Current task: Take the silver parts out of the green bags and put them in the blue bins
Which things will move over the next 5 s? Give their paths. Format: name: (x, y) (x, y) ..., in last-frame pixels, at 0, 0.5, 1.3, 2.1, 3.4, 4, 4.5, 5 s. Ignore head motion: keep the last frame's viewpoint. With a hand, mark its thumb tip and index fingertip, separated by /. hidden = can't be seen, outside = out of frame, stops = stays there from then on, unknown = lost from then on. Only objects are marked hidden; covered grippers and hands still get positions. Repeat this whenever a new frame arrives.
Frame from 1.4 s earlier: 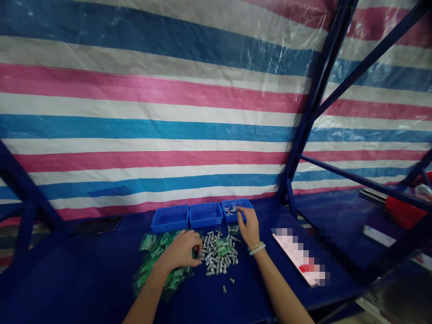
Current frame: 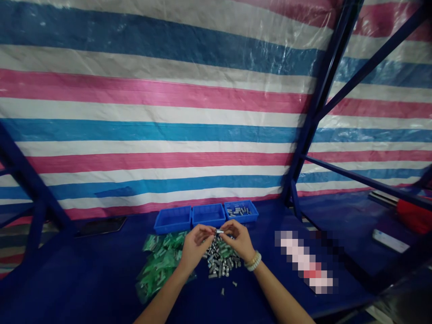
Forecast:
silver metal sleeve: hidden hidden hidden hidden (212, 235) (218, 237) (221, 225) hidden
left hand: (214, 238)/(211, 236) (203, 237)/(209, 234) (203, 246)/(207, 245) (214, 238)/(214, 234) (207, 242)/(211, 241) (217, 241)/(216, 238) (210, 237)/(215, 237) (203, 241)/(210, 238)
right hand: (219, 236)/(221, 231) (238, 213)/(236, 208) (225, 229)/(222, 222) (217, 238)/(219, 234) (217, 238)/(214, 230) (216, 239)/(217, 237) (223, 229)/(223, 225) (244, 212)/(242, 209)

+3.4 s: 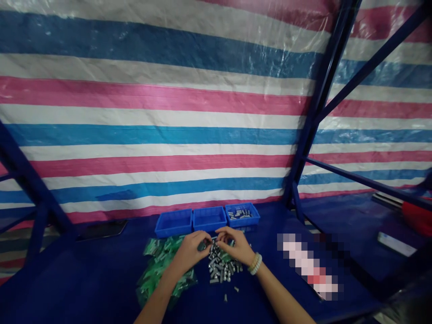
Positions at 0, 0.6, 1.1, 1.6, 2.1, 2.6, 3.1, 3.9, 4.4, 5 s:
silver metal sleeve: (214, 238) (219, 240) (223, 229) hidden hidden hidden hidden hidden hidden hidden
left hand: (209, 246)/(212, 244) (219, 245)/(217, 242) (212, 241)/(217, 241) (205, 244)/(212, 241) (206, 246)/(213, 240) (207, 249)/(210, 246) (213, 238)/(211, 236) (217, 242)/(213, 241) (208, 235)/(209, 232) (209, 243)/(216, 240)
right hand: (219, 241)/(216, 233) (217, 242)/(218, 240) (224, 232)/(225, 228) (246, 215)/(244, 212) (242, 219)/(238, 217) (242, 219)/(237, 217) (220, 239)/(218, 227) (219, 243)/(219, 240) (244, 211)/(244, 204) (242, 219)/(239, 213)

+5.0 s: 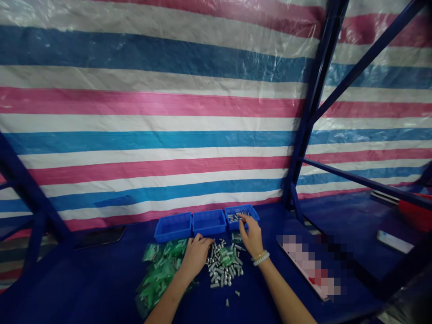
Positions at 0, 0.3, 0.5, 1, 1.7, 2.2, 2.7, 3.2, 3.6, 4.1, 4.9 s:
silver metal sleeve: hidden hidden hidden hidden hidden hidden hidden (237, 245) (213, 244) (217, 240) hidden
left hand: (209, 246)/(216, 243) (209, 248)/(212, 246) (210, 243)/(213, 243) (219, 249)/(219, 246) (208, 238)/(208, 232) (203, 236)/(204, 234) (203, 239)/(207, 238) (207, 243)/(212, 240) (215, 250)/(219, 246) (208, 247)/(214, 238) (200, 240)/(204, 233)
right hand: (242, 222)/(238, 216) (238, 224)/(234, 219) (233, 228)/(228, 223) (216, 247)/(217, 244) (243, 212)/(241, 205) (277, 248)/(272, 235) (249, 250)/(244, 247) (240, 245)/(239, 246) (215, 246)/(212, 246) (214, 244)/(217, 239) (234, 259)/(224, 250)

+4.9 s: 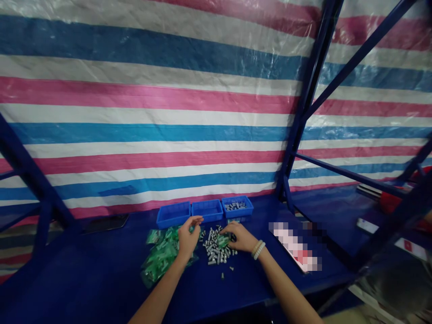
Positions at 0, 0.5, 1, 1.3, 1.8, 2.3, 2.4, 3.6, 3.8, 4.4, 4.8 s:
silver metal sleeve: hidden hidden hidden hidden hidden hidden hidden (235, 240) (230, 242) (221, 249) (233, 206)
small green bag: (223, 240) (228, 244) (234, 225) (240, 221) stops
pile of green bags: (167, 255) (171, 254) (178, 254) stops
left hand: (198, 224)/(202, 219) (176, 248)/(172, 231) (188, 268)/(186, 243) (186, 263)/(184, 241) (180, 253)/(179, 242) (216, 268)/(220, 254) (214, 269)/(218, 255) (211, 265)/(220, 256) (214, 263)/(219, 247) (217, 265)/(217, 253) (215, 268)/(218, 259)
right hand: (229, 241)/(220, 234) (237, 246)/(223, 237) (243, 223)/(239, 221) (247, 227)/(237, 220) (230, 229)/(226, 229) (217, 254)/(213, 252) (217, 254)/(214, 252) (237, 241)/(236, 242) (232, 243)/(232, 243) (220, 252)/(222, 249) (233, 213)/(232, 206)

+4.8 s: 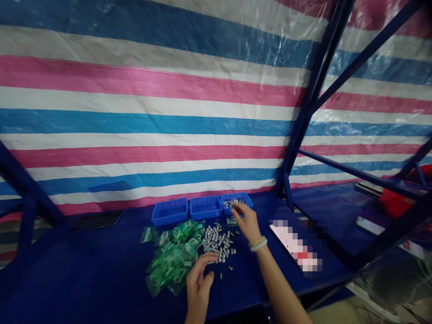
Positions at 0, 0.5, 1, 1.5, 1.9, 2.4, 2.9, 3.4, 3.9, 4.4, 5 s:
silver metal sleeve: hidden hidden hidden (219, 256) (222, 247) hidden hidden hidden hidden hidden hidden
silver metal sleeve: hidden hidden hidden hidden hidden hidden hidden (217, 259) (222, 251) hidden hidden
left hand: (213, 271)/(217, 261) (215, 273)/(217, 259) (214, 270)/(216, 258) (218, 273)/(218, 255) (213, 266)/(212, 249) (206, 264)/(207, 257) (207, 264)/(209, 259) (217, 270)/(217, 257) (214, 273)/(217, 259) (220, 269)/(228, 269) (211, 263)/(214, 258)
right hand: (232, 211)/(231, 204) (234, 233)/(225, 232) (234, 229)/(229, 228) (220, 258)/(217, 257) (224, 248)/(224, 245) (233, 218)/(230, 219) (230, 244)/(228, 245) (223, 262)/(216, 261) (222, 253)/(223, 248) (235, 219)/(230, 215) (230, 252)/(228, 253)

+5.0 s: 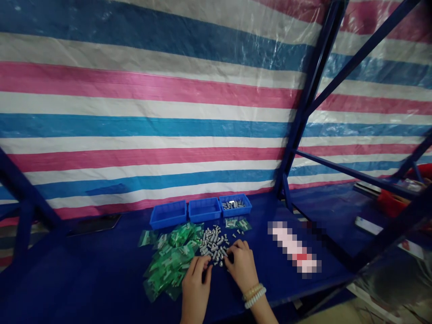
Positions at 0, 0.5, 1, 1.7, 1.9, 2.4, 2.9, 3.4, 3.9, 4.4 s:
silver metal sleeve: hidden hidden hidden hidden hidden (223, 240) (218, 258) (228, 225) hidden hidden
left hand: (210, 266)/(213, 261) (225, 271)/(225, 262) (215, 272)/(217, 269) (204, 273)/(206, 271) (204, 273)/(206, 271) (207, 270)/(207, 254) (216, 275)/(217, 260) (212, 272)/(216, 260) (205, 272)/(205, 265) (207, 273)/(209, 267)
right hand: (229, 255)/(228, 256) (226, 261)/(221, 262) (222, 259)/(223, 255) (227, 243)/(223, 245) (224, 239)/(220, 242) (226, 242)/(223, 239) (219, 259)/(218, 259) (230, 225)/(227, 222) (220, 242)/(216, 244) (219, 248)/(216, 248)

